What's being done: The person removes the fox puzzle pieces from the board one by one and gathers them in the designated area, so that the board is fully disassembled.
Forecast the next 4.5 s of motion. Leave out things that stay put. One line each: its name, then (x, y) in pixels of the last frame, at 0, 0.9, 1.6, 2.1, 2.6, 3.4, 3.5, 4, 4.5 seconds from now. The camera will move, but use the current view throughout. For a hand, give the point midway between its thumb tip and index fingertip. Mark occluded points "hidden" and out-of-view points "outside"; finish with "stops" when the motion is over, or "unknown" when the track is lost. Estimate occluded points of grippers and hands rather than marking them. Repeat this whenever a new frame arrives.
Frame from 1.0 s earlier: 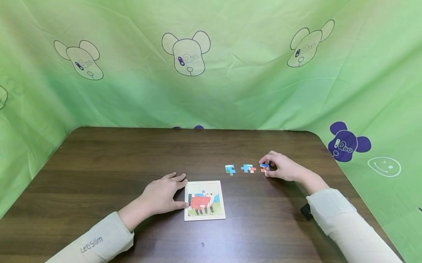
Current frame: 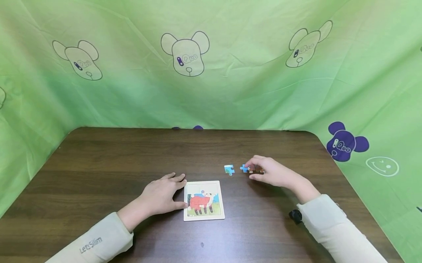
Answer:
puzzle piece with tree and orange fox rump: (194, 200) (194, 200) (194, 200) (194, 200) (194, 199) (194, 201) (194, 201) (196, 199) (202, 197)
right hand: (259, 173) (216, 195) (210, 199) (210, 199) (209, 198) (208, 198) (208, 198) (210, 196) (216, 194)

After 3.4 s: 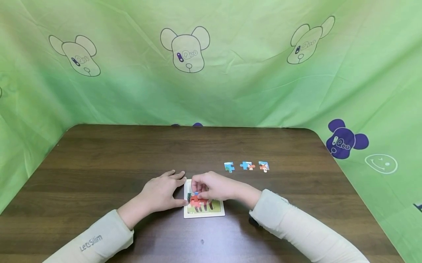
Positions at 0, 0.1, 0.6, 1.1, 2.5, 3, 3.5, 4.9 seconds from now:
puzzle piece with tree and orange fox rump: (194, 198) (194, 198) (196, 196) (202, 194) (231, 183) (232, 183) (232, 182) hidden
right hand: (208, 195) (208, 195) (210, 193) (216, 191) (247, 181) (247, 180) (247, 179) (219, 191)

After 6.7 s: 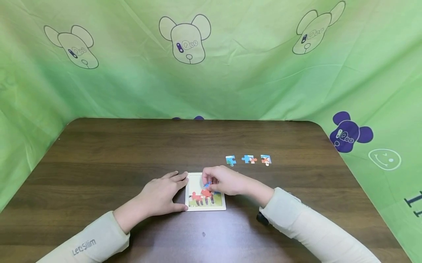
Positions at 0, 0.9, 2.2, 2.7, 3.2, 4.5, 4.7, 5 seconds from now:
puzzle piece with orange fox torso and blue tab: (206, 191) (214, 187) (250, 176) (254, 175) stops
right hand: (218, 187) (226, 183) (259, 172) (262, 171) (262, 169) (227, 187) (225, 190) (225, 191)

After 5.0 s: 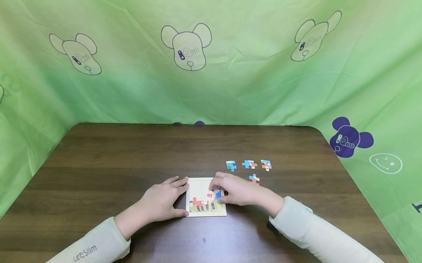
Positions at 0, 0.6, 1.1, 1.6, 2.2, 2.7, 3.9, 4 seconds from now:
puzzle piece with white fox chest and blue sky: (216, 195) (216, 195) (215, 195) (217, 195) (237, 190) (255, 182) (271, 179) (271, 179)
right hand: (225, 197) (225, 196) (225, 193) (228, 193) (248, 187) (265, 180) (283, 177) (283, 177)

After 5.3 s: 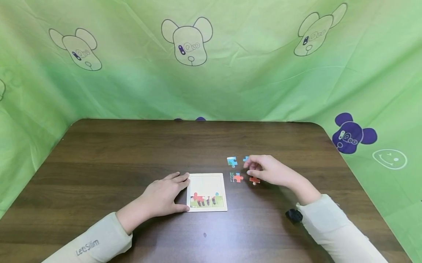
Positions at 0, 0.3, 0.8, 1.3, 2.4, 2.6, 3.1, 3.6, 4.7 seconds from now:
green corner puzzle piece with orange tab: (195, 202) (195, 202) (195, 202) (195, 202) (196, 201) (196, 201) (196, 201) (198, 200) (217, 199)
right hand: (258, 171) (240, 175) (216, 188) (211, 196) (211, 196) (211, 196) (210, 196) (212, 194) (231, 192)

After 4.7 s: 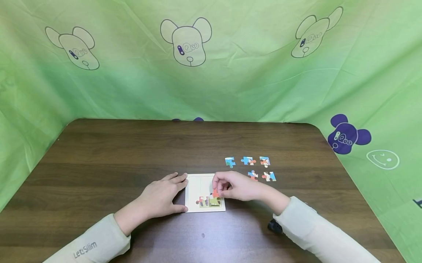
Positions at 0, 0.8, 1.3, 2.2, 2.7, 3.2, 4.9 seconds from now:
green corner puzzle piece with orange tab: (215, 199) (232, 195) (237, 196) (238, 201) stops
right hand: (229, 192) (245, 190) (250, 192) (236, 191) (222, 199) stops

